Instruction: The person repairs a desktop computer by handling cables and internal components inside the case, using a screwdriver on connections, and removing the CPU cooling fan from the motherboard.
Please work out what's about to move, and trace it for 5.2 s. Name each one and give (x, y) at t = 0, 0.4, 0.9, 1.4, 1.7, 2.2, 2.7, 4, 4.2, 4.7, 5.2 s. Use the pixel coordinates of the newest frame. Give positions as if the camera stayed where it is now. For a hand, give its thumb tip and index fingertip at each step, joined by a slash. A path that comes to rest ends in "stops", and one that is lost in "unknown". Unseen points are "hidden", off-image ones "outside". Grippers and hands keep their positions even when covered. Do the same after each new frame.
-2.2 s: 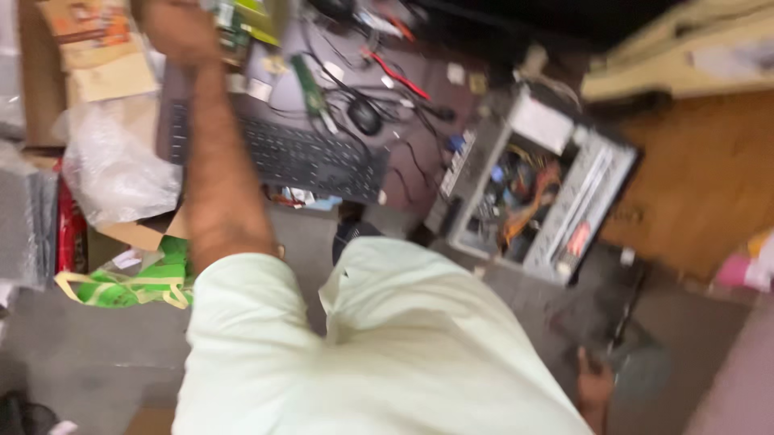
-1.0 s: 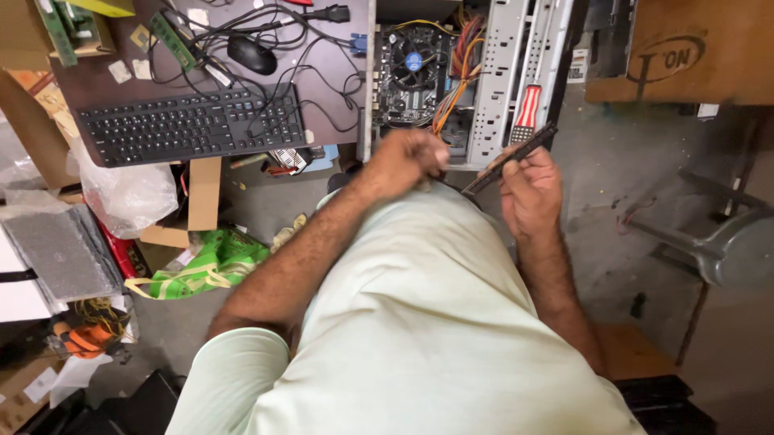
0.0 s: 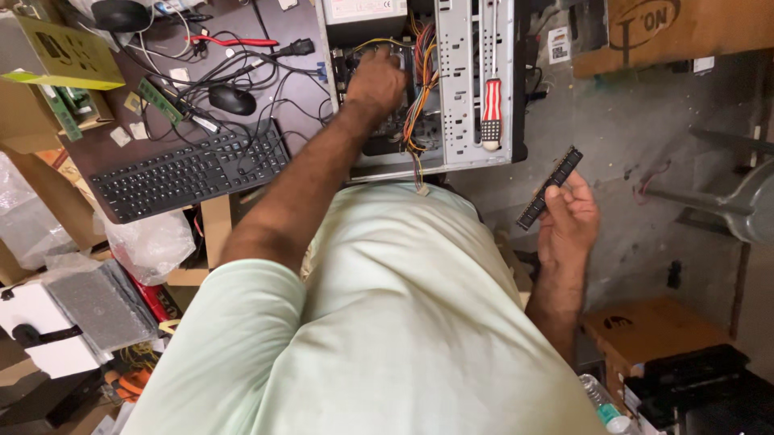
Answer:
black RAM stick: (549, 187) (512, 159) (440, 116) (399, 76) (393, 76) (406, 75) (394, 59) (405, 54) (403, 56) (404, 55) (397, 53)
black CPU cooling fan with blue label: (380, 68) (352, 86) (356, 92) (358, 92) (357, 86) (366, 78) (365, 72) (362, 69) stops
left hand: (394, 92)/(392, 84) (368, 115)/(367, 105) (365, 113)/(364, 107) (363, 115)/(366, 106) (363, 107)/(363, 102) (361, 101)/(359, 96) (360, 98)/(358, 96) stops
right hand: (550, 188)/(559, 167) (514, 164)/(527, 135) (444, 120)/(453, 87) (404, 80)/(420, 42) (402, 85)/(403, 64) (415, 74)/(423, 51) (402, 71)/(405, 55) (411, 70)/(417, 52) (409, 73)/(416, 53) (409, 73)/(417, 52) (407, 67)/(412, 51)

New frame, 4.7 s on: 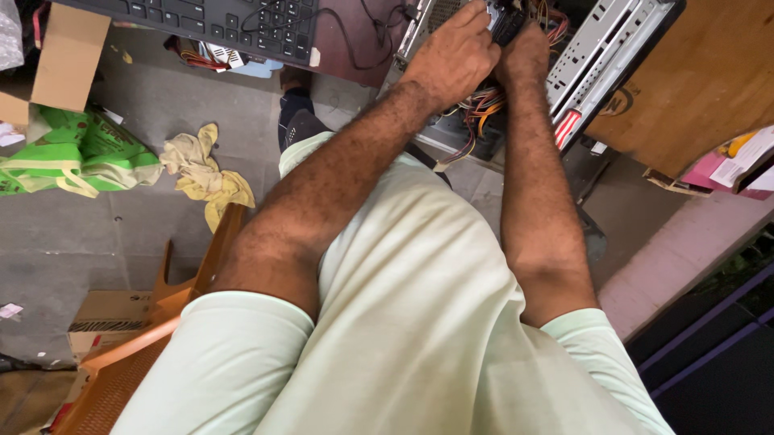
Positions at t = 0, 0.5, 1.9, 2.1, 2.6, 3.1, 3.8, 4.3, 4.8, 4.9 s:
right hand: (496, 47)/(517, 32) (507, 44)/(520, 31) (503, 49)/(535, 19) (501, 49)/(531, 18) (500, 50)/(533, 22) (496, 52)/(517, 29) (512, 50)/(528, 24) (551, 93)/(558, 82) (501, 45)/(512, 42) (497, 37)/(511, 35)

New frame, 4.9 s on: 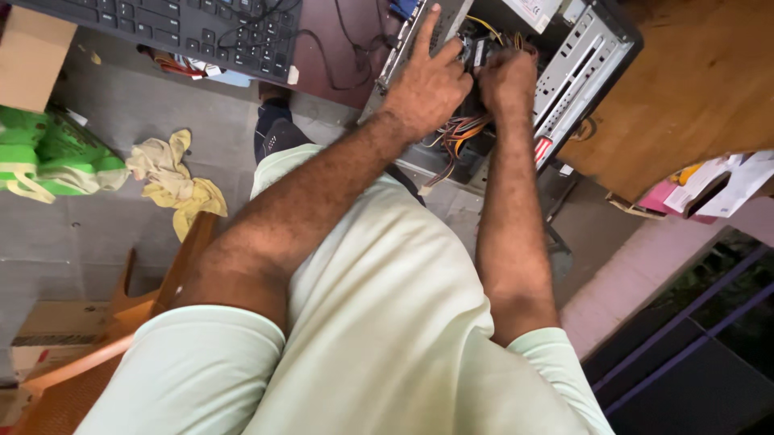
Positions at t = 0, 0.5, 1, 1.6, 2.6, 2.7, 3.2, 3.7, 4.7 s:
right hand: (477, 68)/(490, 68) (485, 62)/(502, 40) (487, 69)/(506, 37) (482, 74)/(504, 46) (475, 71)/(502, 45) (477, 71)/(502, 45) (480, 62)/(492, 43) (485, 50)/(481, 59) (472, 87)/(499, 40)

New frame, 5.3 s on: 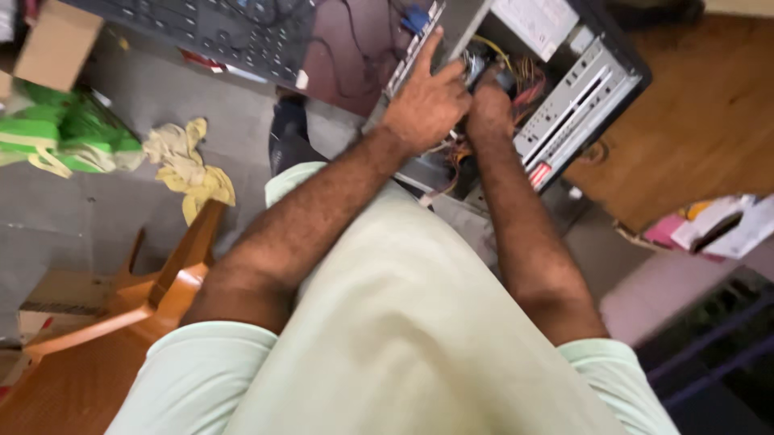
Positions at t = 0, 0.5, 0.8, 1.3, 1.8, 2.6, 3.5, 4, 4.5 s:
black CPU cooling fan with blue label: (469, 70) (463, 79) (457, 79) (458, 92) (486, 101) (467, 77) (458, 75) (460, 70) (453, 65)
left hand: (457, 110)/(453, 107) (450, 115)/(448, 112) (450, 111)/(448, 111) (445, 110)/(459, 104) (461, 117)/(467, 106) (449, 113)/(469, 51) (431, 102)/(475, 44) (437, 106)/(474, 45) (437, 78)/(473, 39)
right hand: (473, 106)/(503, 67) (459, 117)/(495, 72) (459, 117)/(503, 60) (459, 115)/(494, 68) (508, 251)/(530, 244) (385, 291)/(388, 287) (388, 291)/(382, 288) (385, 290)/(382, 289) (392, 284)/(388, 284)

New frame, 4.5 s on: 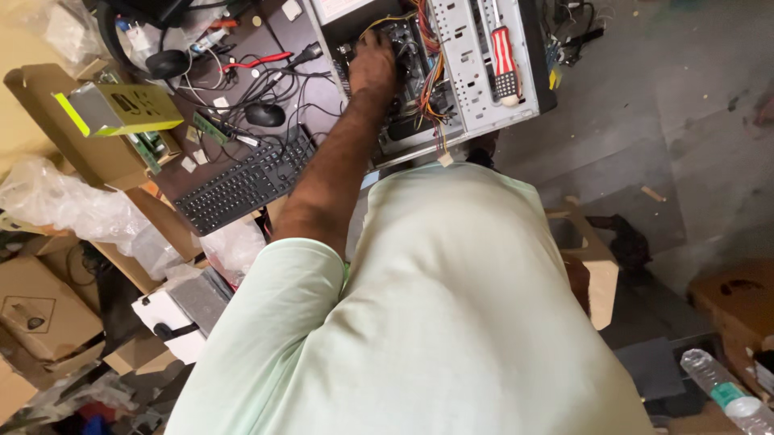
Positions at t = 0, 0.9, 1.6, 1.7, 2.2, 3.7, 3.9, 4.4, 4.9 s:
black CPU cooling fan with blue label: (385, 57) (398, 66) stops
black power cord: (307, 53) (307, 53) (325, 57) (328, 57) (344, 35) (330, 18) (332, 17) (331, 17) (332, 45)
left hand: (390, 74)/(378, 30) (313, 114)/(312, 114) (313, 67)/(308, 61) (316, 64)/(311, 57) (322, 54)/(325, 42) (319, 42)/(321, 35) (317, 44)/(320, 34) (322, 49)/(324, 39) (288, 136)/(275, 126)
right hand: (549, 247)/(552, 250) (599, 116)/(599, 116) outside outside outside outside outside outside outside

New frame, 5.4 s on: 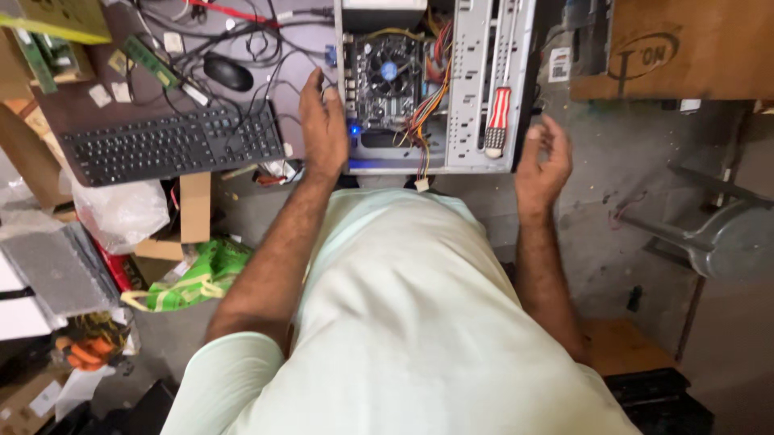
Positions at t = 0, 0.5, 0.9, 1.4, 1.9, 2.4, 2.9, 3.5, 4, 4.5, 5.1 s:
screwdriver with stars-and-stripes handle: (498, 109) (518, 109) (580, 174) (473, 163) (452, 148) (447, 145) (443, 144) (442, 143) (441, 143) (446, 143) (555, 111)
left hand: (332, 91)/(318, 70) (383, 128)/(363, 99) (442, 187)/(424, 135) (421, 178)/(406, 132) (414, 172)/(404, 136) (413, 172)/(404, 137) (411, 173)/(403, 137) stops
right hand: (530, 129)/(538, 115) (509, 127)/(529, 102) (580, 183)/(620, 181) (475, 175)/(497, 159) (450, 159)/(463, 145) (444, 157)/(456, 142) (440, 154)/(451, 141) (439, 155)/(451, 140) (438, 155)/(449, 141) (441, 155)/(453, 141) (536, 134)/(560, 139)

